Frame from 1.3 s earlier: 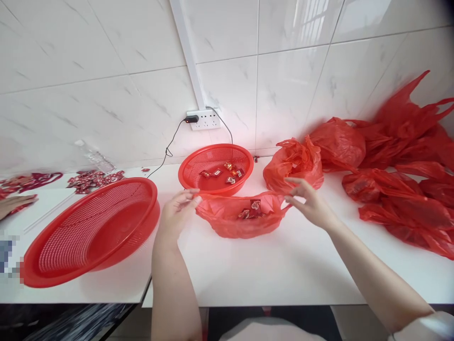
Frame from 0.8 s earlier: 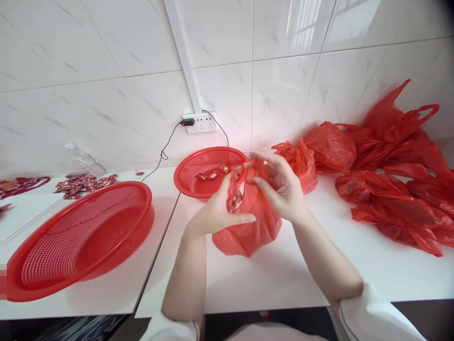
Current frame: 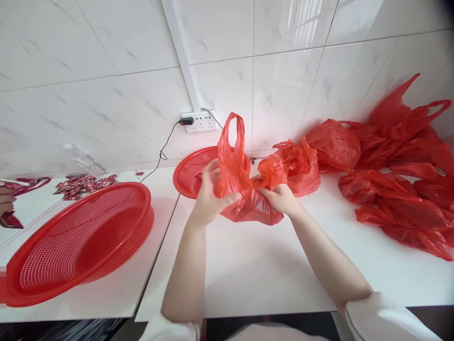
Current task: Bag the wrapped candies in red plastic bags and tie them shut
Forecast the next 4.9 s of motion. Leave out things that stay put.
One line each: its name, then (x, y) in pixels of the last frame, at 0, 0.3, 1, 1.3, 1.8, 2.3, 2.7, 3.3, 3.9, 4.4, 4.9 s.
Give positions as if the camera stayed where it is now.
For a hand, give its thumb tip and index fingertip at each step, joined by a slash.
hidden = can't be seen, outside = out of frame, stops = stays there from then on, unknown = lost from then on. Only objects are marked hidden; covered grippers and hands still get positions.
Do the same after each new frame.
red plastic bag: (250, 197) (252, 203) (245, 201) (248, 219) (241, 225) (243, 219) (247, 219) (242, 212) (252, 218) (245, 224) (251, 216)
left hand: (240, 192)/(230, 166) (241, 178)/(243, 172) (230, 179)/(237, 184) (239, 182)/(236, 192) (260, 201)/(263, 214) (242, 186)/(264, 202) (231, 178)/(248, 177) (243, 191)/(241, 185) (254, 206)/(244, 199) (248, 191)/(251, 186) (242, 187)/(252, 183)
right hand: (255, 186)/(249, 186) (250, 188)/(245, 181) (257, 173)/(252, 177) (255, 179)/(258, 190) (247, 211)/(241, 201) (276, 191)/(280, 190) (290, 181)/(287, 172) (256, 207)/(262, 212) (258, 198)/(250, 182) (255, 193)/(254, 196) (277, 176)/(281, 174)

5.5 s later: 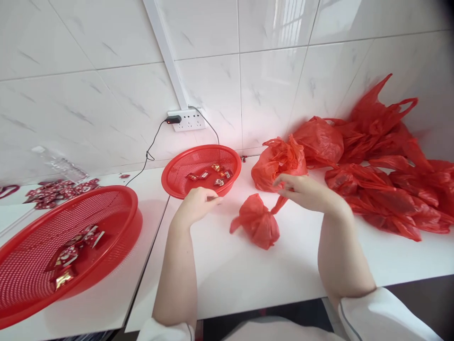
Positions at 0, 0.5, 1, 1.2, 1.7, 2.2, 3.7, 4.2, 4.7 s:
red plastic bag: (258, 221) (274, 224) (412, 193) (425, 193) hidden hidden hidden hidden hidden
red plastic bag: hidden hidden hidden hidden (284, 149) (243, 192) (246, 234) (241, 218) (251, 232)
left hand: (226, 199)/(222, 206) (227, 203)/(227, 203) (228, 204)/(229, 200) (231, 204)/(231, 201) (236, 200)/(237, 198) (236, 178)/(230, 165) (156, 190)/(166, 183) unknown
right hand: (279, 190)/(277, 189) (290, 217)/(272, 210) (394, 162)/(392, 160) (345, 156)/(337, 153) (291, 155)/(285, 153) (270, 183)/(262, 178) (258, 217)/(257, 217) (263, 229)/(250, 205) (265, 215)/(259, 215)

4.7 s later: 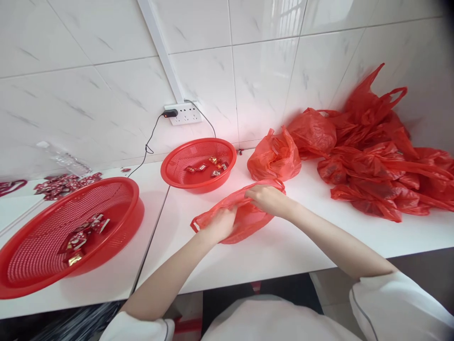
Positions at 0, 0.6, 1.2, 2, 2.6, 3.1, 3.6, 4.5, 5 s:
red plastic bag: (241, 214) (234, 217) (230, 215) (223, 206) stops
small red plastic basket: (199, 165) (199, 165) (197, 164) (207, 141) (205, 141) (223, 145) (209, 144) (227, 146) (223, 145)
bunch of wrapped candies: (210, 167) (210, 167) (210, 167) (221, 170) (220, 172) (234, 174) (222, 174) (229, 189) (230, 202)
left hand: (235, 221)/(240, 214) (229, 229)/(234, 201) (199, 182)/(207, 187) (212, 195)/(214, 187) (211, 194)/(216, 188) (218, 198)/(220, 191) (213, 195)/(218, 188) (218, 198)/(223, 193) (216, 197)/(221, 192)
right hand: (256, 201)/(251, 201) (243, 214)/(234, 200) (245, 217)/(237, 204) (229, 181)/(224, 173) (234, 193)/(222, 189) (225, 206)/(217, 190) (230, 190)/(223, 185) (231, 207)/(222, 190) (237, 184)/(225, 183)

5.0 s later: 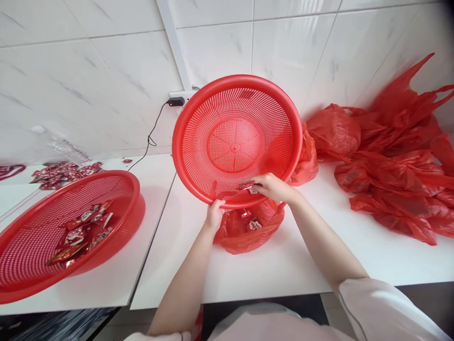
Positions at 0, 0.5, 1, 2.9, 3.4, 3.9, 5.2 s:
red plastic bag: (248, 228) (248, 228) (248, 228) (248, 228) (248, 228) (243, 244) (253, 216)
small red plastic basket: (236, 142) (228, 138) (217, 134) (199, 161) stops
large red plastic basket: (70, 235) (70, 235) (70, 235) (42, 281) (27, 296) (43, 268) (43, 268)
bunch of wrapped candies: (248, 216) (243, 226) (243, 226) (243, 226) (243, 226) (243, 226) hidden
left hand: (225, 200)/(230, 194) (222, 198)/(228, 195) (215, 195)/(220, 192) unknown
right hand: (250, 188)/(237, 186) (248, 200)/(240, 198) (273, 156)/(283, 136) (176, 236)/(178, 241) (126, 268)/(127, 268) (217, 215)/(211, 208) (264, 188)/(258, 159)

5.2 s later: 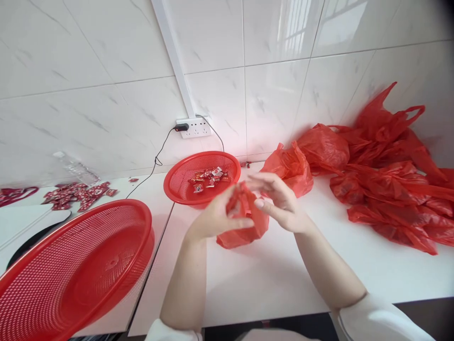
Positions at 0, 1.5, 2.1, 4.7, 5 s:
red plastic bag: (243, 220) (239, 216) (233, 215) hidden hidden
red plastic bag: hidden hidden hidden (297, 165) (311, 136)
left hand: (248, 217)/(248, 189) (227, 185)/(238, 200) (215, 185)/(226, 202) (241, 212)/(242, 212) (242, 208)/(243, 209)
right hand: (257, 200)/(250, 176) (249, 206)/(239, 187) (268, 178)/(273, 197) (291, 170)/(287, 170) (311, 152)/(311, 151)

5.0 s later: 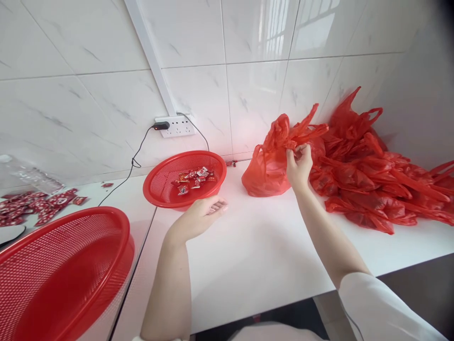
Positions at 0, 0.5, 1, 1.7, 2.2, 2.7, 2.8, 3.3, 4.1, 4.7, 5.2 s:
red plastic bag: (291, 135) (225, 200) (235, 199) (257, 252) (247, 225) (229, 233) (233, 237) (227, 249) (234, 240) (231, 231) (231, 231)
small red plastic basket: (185, 179) (185, 179) (185, 179) (185, 179) (185, 179) (185, 179) (185, 179) (185, 179) (185, 179) (186, 181) (194, 166)
bunch of wrapped candies: (194, 179) (194, 179) (194, 179) (194, 179) (194, 179) (194, 179) (194, 179) (194, 179) (194, 179) (194, 179) (200, 171)
left hand: (227, 209)/(229, 209) (208, 177)/(212, 179) (202, 199)/(205, 183) (253, 224)/(252, 241) (233, 223)/(229, 220) (206, 235)/(206, 236) (213, 251)/(214, 249) (213, 232)/(209, 257) (223, 248)/(230, 225) (190, 197)/(202, 205) (200, 211)/(199, 212)
right hand: (291, 150)/(291, 149) (245, 203)/(249, 191) (277, 187)/(271, 191) (284, 194)/(283, 206) (280, 221)/(264, 220) (241, 226)/(241, 225) (249, 228)/(248, 232) (253, 244)/(233, 232) (256, 244)/(239, 217) (235, 206)/(227, 199) (241, 201)/(231, 197)

